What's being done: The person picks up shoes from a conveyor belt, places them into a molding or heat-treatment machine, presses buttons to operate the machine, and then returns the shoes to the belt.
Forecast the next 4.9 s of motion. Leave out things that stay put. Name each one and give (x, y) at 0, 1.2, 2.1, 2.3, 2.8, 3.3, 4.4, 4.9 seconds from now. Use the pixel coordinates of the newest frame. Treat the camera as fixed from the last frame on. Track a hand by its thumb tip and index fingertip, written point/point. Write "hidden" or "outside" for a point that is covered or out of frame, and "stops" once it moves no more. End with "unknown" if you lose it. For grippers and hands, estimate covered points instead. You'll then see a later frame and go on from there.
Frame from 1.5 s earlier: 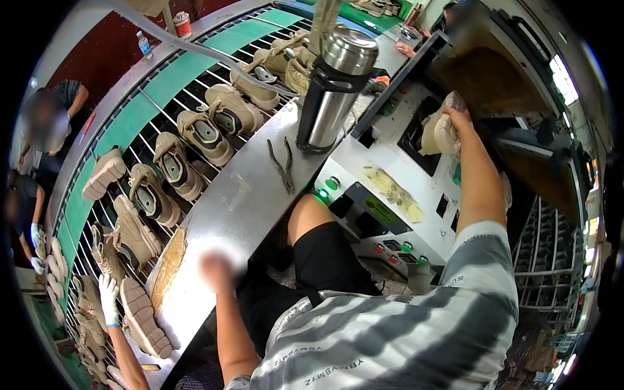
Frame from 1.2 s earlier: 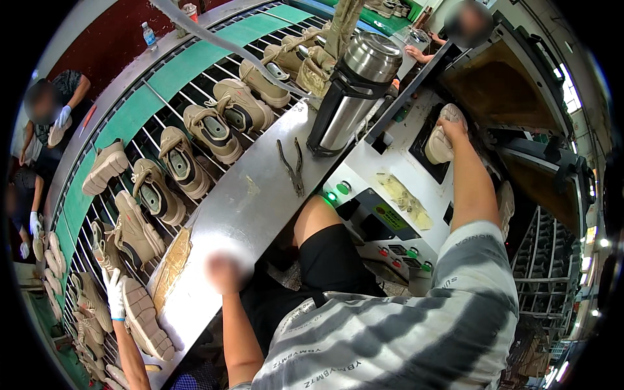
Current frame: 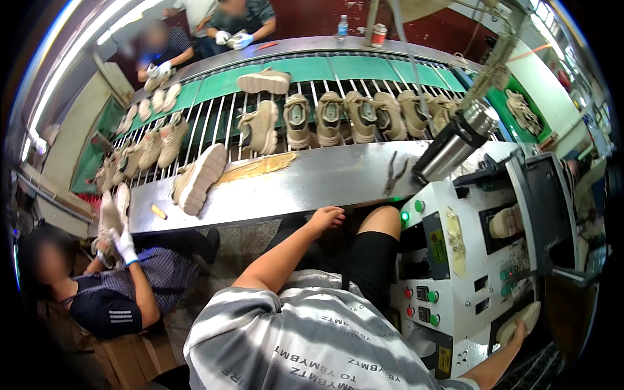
beige lace-up sneaker: (519, 324) (272, 156) (234, 127) stops
beige lace-up sneaker: (199, 179) (199, 179) (199, 179) (204, 183) (252, 179) (482, 332) (521, 321) (520, 322)
left hand: (339, 212)/(343, 212) (249, 172)/(266, 160) (233, 137)/(220, 141) (218, 164)/(210, 157) (255, 173)/(236, 140) (392, 297)/(395, 295) (391, 288)/(391, 285) (415, 322)/(412, 322)
right hand: (519, 318)/(521, 322) (305, 198)/(312, 181) (353, 239)/(354, 239) (350, 238)/(351, 237) (277, 227)/(308, 199) (467, 321)/(483, 321) (504, 335)/(512, 337) (425, 383)/(419, 380)

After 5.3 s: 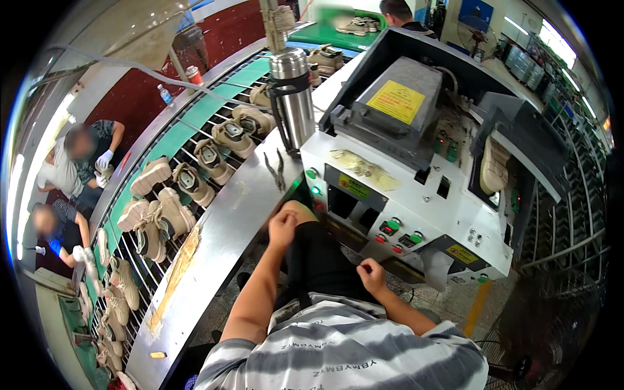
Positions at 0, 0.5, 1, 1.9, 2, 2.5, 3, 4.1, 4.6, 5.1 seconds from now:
beige lace-up sneaker: hidden hidden hidden (430, 117) (411, 110) (285, 185) (114, 276) (124, 234) stops
beige lace-up sneaker: (134, 214) (134, 214) (134, 214) (134, 214) (134, 214) (134, 214) (134, 214) (133, 219) (122, 236) (246, 233)
left hand: (292, 215)/(295, 216) (235, 232)/(236, 233) (237, 234)/(238, 236) (241, 236)/(242, 237) (239, 237)/(240, 239) (245, 228)/(269, 211) (143, 290)/(150, 287) (134, 213)/(141, 222) (121, 262)/(132, 241) (193, 259)/(221, 241)
right hand: (359, 268)/(363, 266) (351, 207)/(355, 198) (351, 172)/(354, 168) (414, 98)/(428, 93) (414, 91)/(428, 87) (310, 223)/(310, 187) (257, 254)/(252, 249) (242, 238)/(242, 237) (216, 224)/(212, 228) (285, 190)/(263, 194)

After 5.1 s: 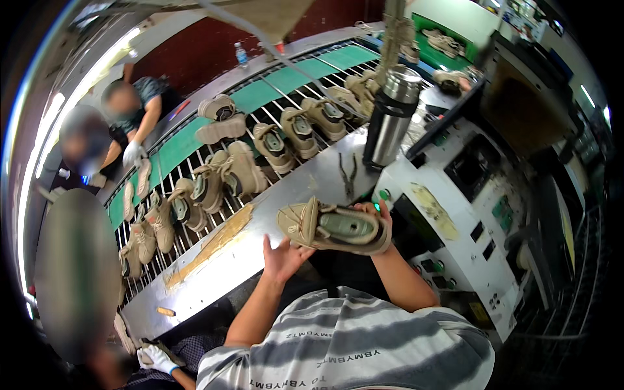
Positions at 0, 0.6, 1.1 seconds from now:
beige lace-up sneaker: (333, 226) (433, 216) (493, 165)
left hand: (269, 231)/(301, 222) (362, 208)/(364, 209) (293, 226)/(296, 225)
right hand: (382, 201)/(364, 198) (457, 222)/(439, 210) (490, 150)/(514, 157)

